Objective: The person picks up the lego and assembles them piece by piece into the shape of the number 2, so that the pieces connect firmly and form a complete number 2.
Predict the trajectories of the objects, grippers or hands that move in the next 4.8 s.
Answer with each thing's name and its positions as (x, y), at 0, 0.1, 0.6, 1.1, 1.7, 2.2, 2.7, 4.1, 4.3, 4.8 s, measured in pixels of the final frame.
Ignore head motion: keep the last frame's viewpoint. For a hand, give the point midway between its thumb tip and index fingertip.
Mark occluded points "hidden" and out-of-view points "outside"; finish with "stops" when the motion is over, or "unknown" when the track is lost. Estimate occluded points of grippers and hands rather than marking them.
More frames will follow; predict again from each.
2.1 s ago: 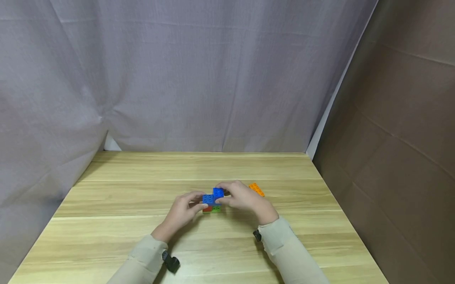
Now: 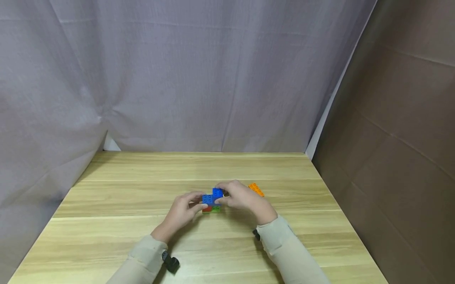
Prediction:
right hand: (222, 197) (222, 197) (222, 197) (222, 197) (222, 197) (222, 197) (222, 195) (224, 193) (227, 192) (235, 190)

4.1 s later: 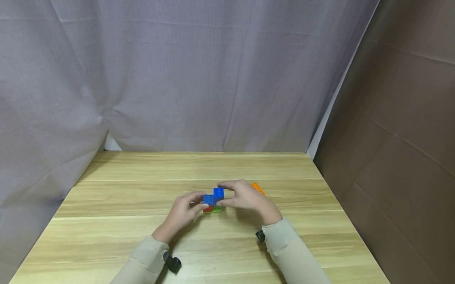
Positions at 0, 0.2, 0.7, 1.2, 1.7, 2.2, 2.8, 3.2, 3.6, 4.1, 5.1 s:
orange flat lego plate: (258, 189) (258, 189) (258, 189) (258, 189) (258, 189) (255, 187) (256, 188) (257, 189) (257, 189) (254, 189) (249, 184)
right hand: (224, 194) (228, 192) (236, 190) (243, 188) (250, 185) (258, 185) (262, 186) (265, 192) (266, 193) (263, 191) (257, 187)

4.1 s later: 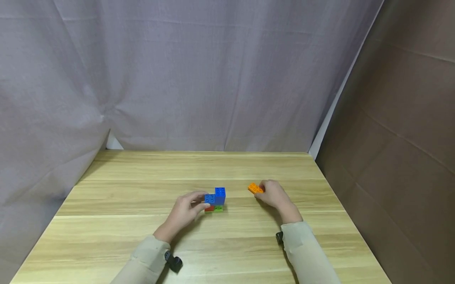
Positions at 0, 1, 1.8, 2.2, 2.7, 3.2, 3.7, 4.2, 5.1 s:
orange flat lego plate: (256, 189) (251, 184) (247, 183) (244, 183) (239, 181) (237, 181) (234, 182) (231, 183) (220, 189)
right hand: (265, 191) (259, 187) (254, 186) (252, 185) (248, 184) (245, 184) (242, 185) (240, 186) (229, 191)

